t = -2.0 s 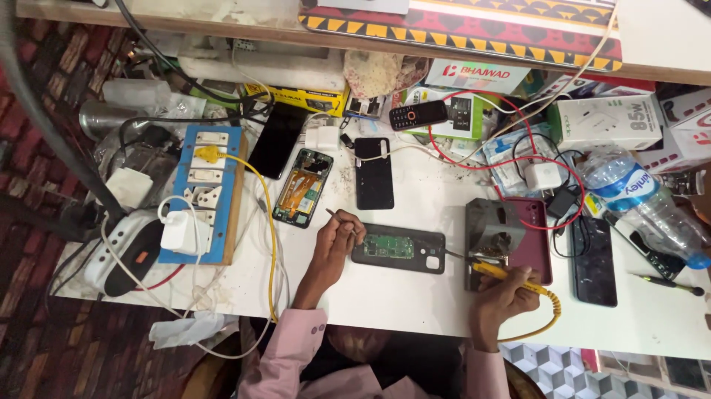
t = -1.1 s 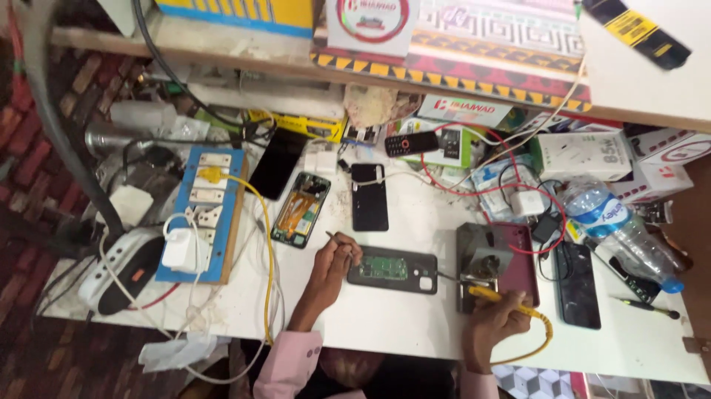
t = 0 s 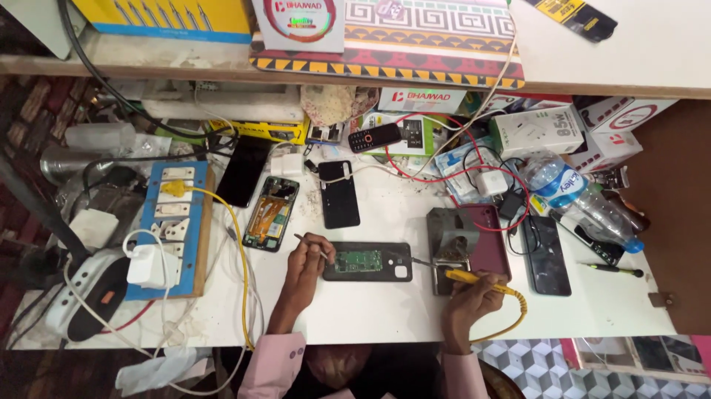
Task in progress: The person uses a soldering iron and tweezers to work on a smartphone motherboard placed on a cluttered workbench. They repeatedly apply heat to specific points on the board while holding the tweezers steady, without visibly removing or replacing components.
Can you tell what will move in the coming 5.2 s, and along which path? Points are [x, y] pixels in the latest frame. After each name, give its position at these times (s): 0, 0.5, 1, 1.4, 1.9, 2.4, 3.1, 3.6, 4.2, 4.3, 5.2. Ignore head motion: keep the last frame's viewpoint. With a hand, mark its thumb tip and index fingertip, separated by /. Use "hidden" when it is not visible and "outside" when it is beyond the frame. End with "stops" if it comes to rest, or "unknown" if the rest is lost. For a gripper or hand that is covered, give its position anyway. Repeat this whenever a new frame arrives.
right hand: [493, 275]/[477, 276] [488, 270]/[474, 274] [486, 270]/[468, 276] [486, 267]/[466, 277] [487, 269]/[471, 276] [484, 265]/[461, 278] [484, 267]/[465, 275] [488, 268]/[471, 275] [486, 266]/[467, 276] [485, 264]/[461, 276] [486, 262]/[465, 271]

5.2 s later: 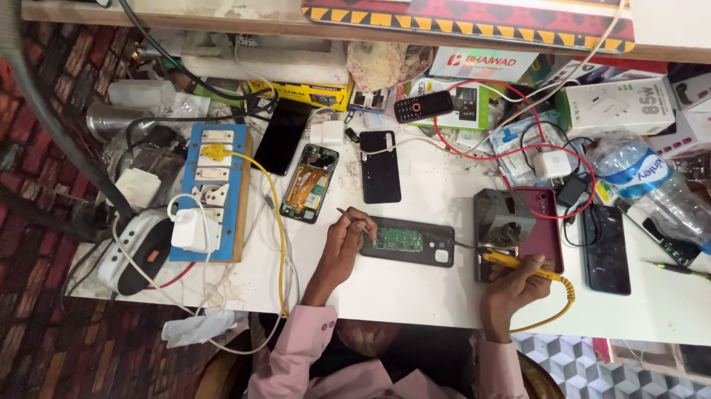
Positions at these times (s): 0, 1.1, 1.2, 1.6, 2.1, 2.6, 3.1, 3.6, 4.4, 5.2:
yellow soldering iron: [504, 260] [510, 270] [513, 273] [510, 267] stops
right hand: [542, 254]/[514, 260] [548, 267]/[517, 273] [552, 272]/[527, 270] [545, 266]/[519, 270] [547, 266]/[524, 268] [542, 265]/[520, 266] [546, 267]/[524, 269] [544, 263]/[523, 265] [548, 267]/[526, 268] [543, 261]/[516, 267]

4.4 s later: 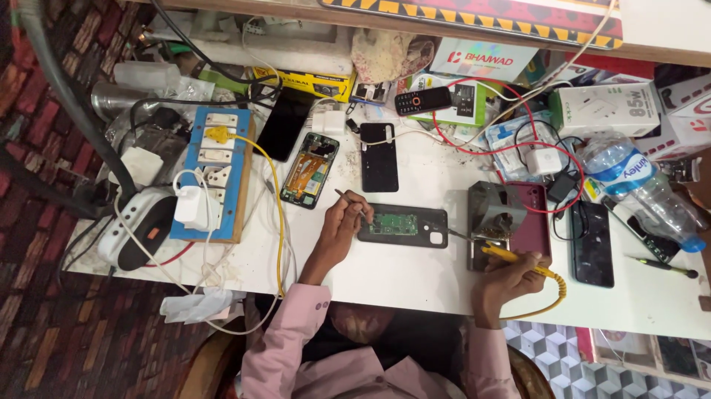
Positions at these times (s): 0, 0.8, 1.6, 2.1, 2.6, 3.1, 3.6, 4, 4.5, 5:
right hand: [537, 254]/[516, 256] [532, 249]/[506, 254] [532, 250]/[513, 257] [530, 246]/[511, 253] [539, 254]/[518, 256] [536, 250]/[519, 251] [535, 250]/[516, 252] [529, 246]/[489, 258] [527, 247]/[494, 257] [523, 245]/[501, 254]

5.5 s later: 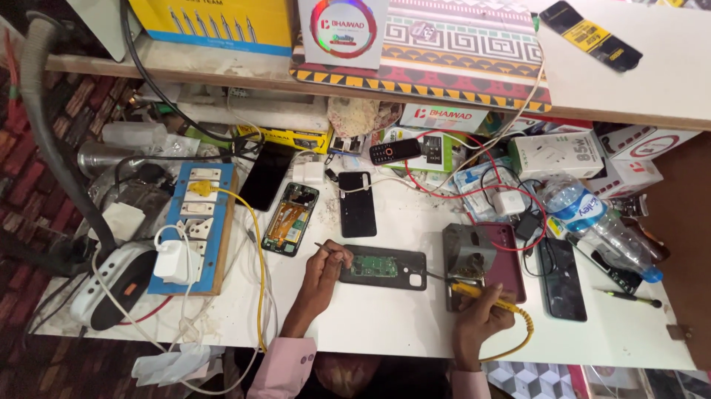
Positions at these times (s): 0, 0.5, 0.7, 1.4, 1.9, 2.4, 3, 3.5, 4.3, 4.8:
yellow soldering iron: [471, 290] [472, 292] [469, 291] [468, 293] [468, 294] [467, 299] [451, 287] [436, 281] [434, 261] [431, 261]
right hand: [499, 282]/[468, 299] [498, 284]/[474, 297] [496, 282]/[467, 298] [493, 286]/[472, 295] [494, 285]/[466, 300] [491, 293]/[466, 305] [464, 276]/[462, 287] [429, 270]/[434, 275] [426, 257]/[429, 256] [427, 261]/[424, 243]

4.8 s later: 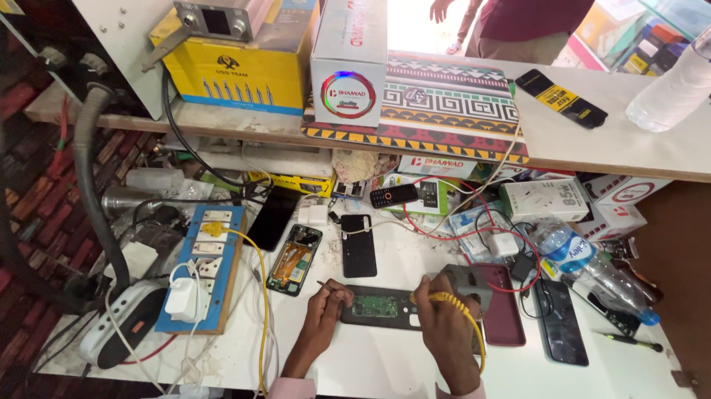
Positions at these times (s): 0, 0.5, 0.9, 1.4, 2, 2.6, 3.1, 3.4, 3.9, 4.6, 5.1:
yellow soldering iron: [428, 297] [432, 303] [432, 301] [438, 302] [489, 316] [474, 334] [469, 334] stops
right hand: [424, 297]/[421, 279] [428, 290]/[431, 298] [433, 299]/[429, 282] [439, 288]/[442, 302] [522, 308]/[505, 321] [507, 332]/[489, 338] [502, 333]/[483, 340] [501, 329]/[480, 337] [503, 329]/[484, 339] [496, 326]/[480, 342] [495, 327]/[478, 336]

